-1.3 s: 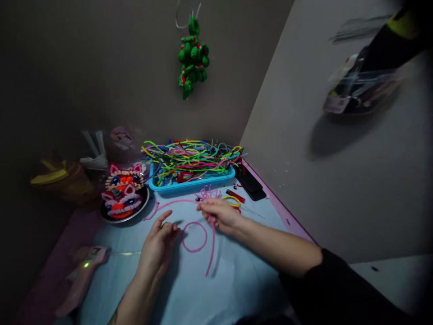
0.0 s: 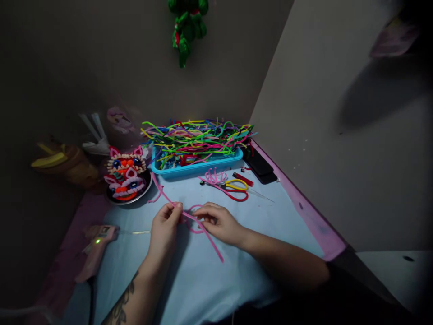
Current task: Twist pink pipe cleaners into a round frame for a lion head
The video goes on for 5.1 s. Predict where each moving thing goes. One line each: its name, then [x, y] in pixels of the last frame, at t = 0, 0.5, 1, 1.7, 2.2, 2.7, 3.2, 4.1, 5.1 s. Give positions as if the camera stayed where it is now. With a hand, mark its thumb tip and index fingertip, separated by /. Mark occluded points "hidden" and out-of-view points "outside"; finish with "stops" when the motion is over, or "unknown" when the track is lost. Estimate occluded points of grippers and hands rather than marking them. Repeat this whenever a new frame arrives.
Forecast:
bright pink pipe cleaner: [189, 216] [186, 216] [189, 216] [183, 232] [174, 224] [174, 223] [175, 225] [183, 231] [192, 260]
light pink pipe cleaner: hidden hidden hidden hidden hidden [186, 136] [196, 113] [196, 212] [186, 265]
left hand: [184, 202]/[182, 210] [182, 203]/[180, 204] [175, 203]/[178, 200] [169, 202]/[173, 197] [166, 204]/[169, 198] [168, 205]/[170, 199] [168, 205]/[169, 200] [174, 204]/[175, 199] [208, 216]/[207, 225]
right hand: [200, 221]/[192, 216] [198, 230]/[195, 229] [214, 198]/[212, 199] [233, 168]/[229, 174] [180, 135]/[173, 136] [184, 141]/[187, 140] [196, 118]/[196, 119] [188, 213]/[197, 214] [214, 197]/[215, 196]

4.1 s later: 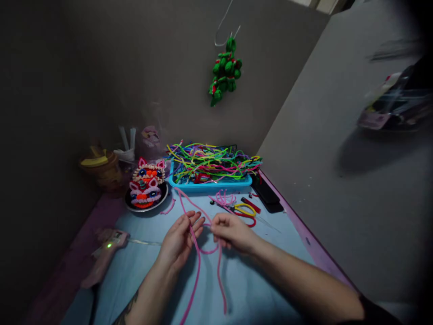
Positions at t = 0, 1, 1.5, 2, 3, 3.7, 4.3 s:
bright pink pipe cleaner: [197, 246] [207, 277] [213, 286] [211, 291] [227, 212] [219, 207] [224, 207]
light pink pipe cleaner: [214, 227] [201, 281] [194, 298] [192, 303] [227, 213] [219, 208] [224, 208]
left hand: [190, 217]/[192, 213] [223, 235]/[220, 244] [220, 232]/[215, 244] [220, 232]/[220, 245] unknown
right hand: [208, 227]/[214, 231] [230, 217]/[230, 216] [218, 230]/[217, 223] [219, 230]/[218, 225] [270, 196]/[271, 200] [265, 199]/[266, 202] [268, 200]/[270, 203]

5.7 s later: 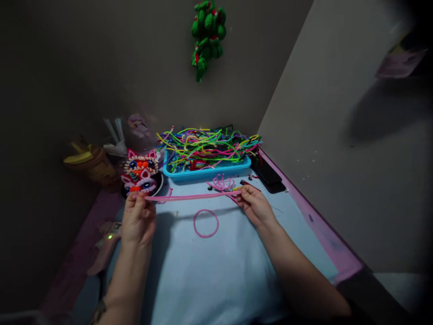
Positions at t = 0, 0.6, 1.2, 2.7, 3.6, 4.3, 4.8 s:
bright pink pipe cleaner: [192, 197] [188, 198] [192, 226] [204, 263] [194, 216] [198, 209] [198, 214]
light pink pipe cleaner: [192, 198] [188, 200] [192, 227] [202, 261] [194, 214] [198, 210] [198, 215]
left hand: [144, 191]/[136, 196] [138, 191]/[131, 196] [150, 199]/[141, 201] [209, 224]/[209, 231] [162, 200]/[162, 195] [166, 198]/[169, 196] [209, 219]/[207, 212]
right hand: [239, 190]/[242, 194] [237, 190]/[240, 194] [239, 201]/[241, 205] [213, 215]/[215, 213] [254, 191]/[244, 187] [220, 208]/[223, 205] [216, 213]/[218, 211]

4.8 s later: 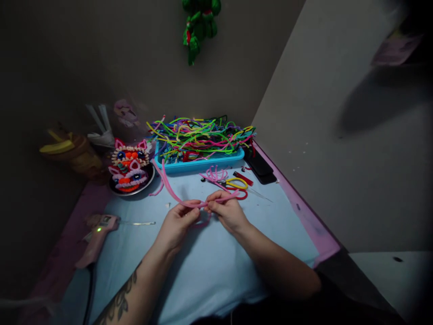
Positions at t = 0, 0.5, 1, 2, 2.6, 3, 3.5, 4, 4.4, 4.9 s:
bright pink pipe cleaner: [189, 205] [185, 203] [193, 206] [190, 206] [182, 204] [160, 196] [153, 196] [158, 199] [160, 174] [196, 172]
light pink pipe cleaner: [189, 206] [185, 204] [193, 207] [190, 207] [182, 205] [160, 197] [153, 197] [158, 200] [159, 172] [196, 173]
scissors with red and yellow handles: [229, 185] [229, 185] [229, 185] [229, 185] [229, 185] [229, 185] [230, 183] [225, 197] [219, 214] [222, 199]
left hand: [201, 209]/[199, 203] [195, 204]/[192, 205] [202, 210]/[200, 206] [200, 210]/[202, 207] [195, 209]/[193, 209] [165, 195]/[163, 192] [157, 195]/[156, 192] [174, 197]/[172, 194] [188, 174]/[184, 173] [208, 169]/[203, 177]
right hand: [207, 203]/[210, 201] [213, 198]/[218, 183] [203, 206]/[201, 212] [203, 209]/[199, 214] [212, 197]/[205, 197] [236, 188]/[233, 184] [245, 182]/[243, 182] unknown

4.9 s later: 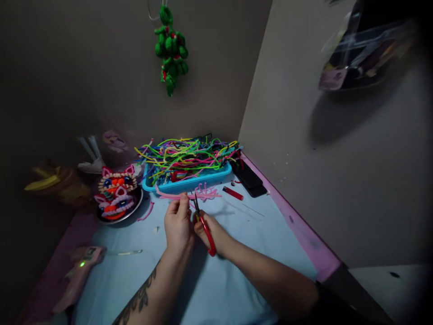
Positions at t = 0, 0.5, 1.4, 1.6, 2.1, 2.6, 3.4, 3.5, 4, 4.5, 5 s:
bright pink pipe cleaner: [177, 197] [180, 199] [156, 184] [155, 190] [159, 201] [196, 217] [195, 236] [184, 245] [173, 243] [174, 238] [173, 247]
light pink pipe cleaner: [177, 198] [180, 200] [156, 186] [154, 191] [158, 201] [197, 217] [193, 236] [182, 245] [171, 243] [172, 238] [172, 247]
scissors with red and yellow handles: [202, 224] [204, 217] [222, 203] [229, 206] [231, 210] [223, 216] stops
left hand: [187, 194]/[186, 200] [195, 197]/[193, 204] [186, 196]/[185, 196] [182, 211]/[179, 211] [174, 226]/[176, 228] [187, 248]/[185, 257] [182, 251]/[193, 243] [183, 242]/[192, 241] [184, 235]/[188, 242] [182, 233]/[187, 242] [184, 236]/[188, 249]
right hand: [188, 225]/[195, 225] [193, 214]/[192, 225] [211, 206]/[216, 210] [230, 210]/[232, 208] [235, 210]/[232, 205] [188, 215]/[190, 219] [198, 209]/[204, 211] [187, 217]/[193, 219] [186, 214]/[190, 216] [182, 218]/[186, 220] [182, 221]/[180, 217]

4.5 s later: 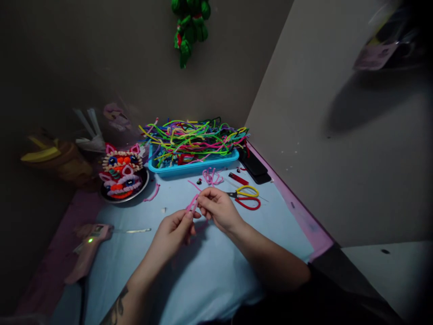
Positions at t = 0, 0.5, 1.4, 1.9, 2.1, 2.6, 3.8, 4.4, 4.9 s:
bright pink pipe cleaner: [187, 217] [187, 225] [205, 206] [208, 195] [207, 195] [194, 182] [165, 206] [148, 239] [172, 262]
light pink pipe cleaner: [186, 217] [186, 225] [206, 207] [208, 196] [207, 196] [194, 184] [165, 207] [149, 240] [173, 263]
left hand: [198, 211]/[199, 222] [199, 214]/[200, 228] [198, 221]/[196, 229] [192, 215]/[191, 210] [182, 213]/[183, 212] [162, 197]/[169, 191] [138, 195]/[137, 201] [151, 214]/[152, 226] [201, 230]/[201, 243]
right hand: [197, 197]/[199, 201] [197, 201]/[193, 198] [225, 174]/[228, 177] [233, 171]/[235, 175] [234, 175]/[234, 179] [230, 174]/[231, 178] [204, 199]/[206, 203] [203, 207]/[196, 196] [195, 226]/[195, 226]

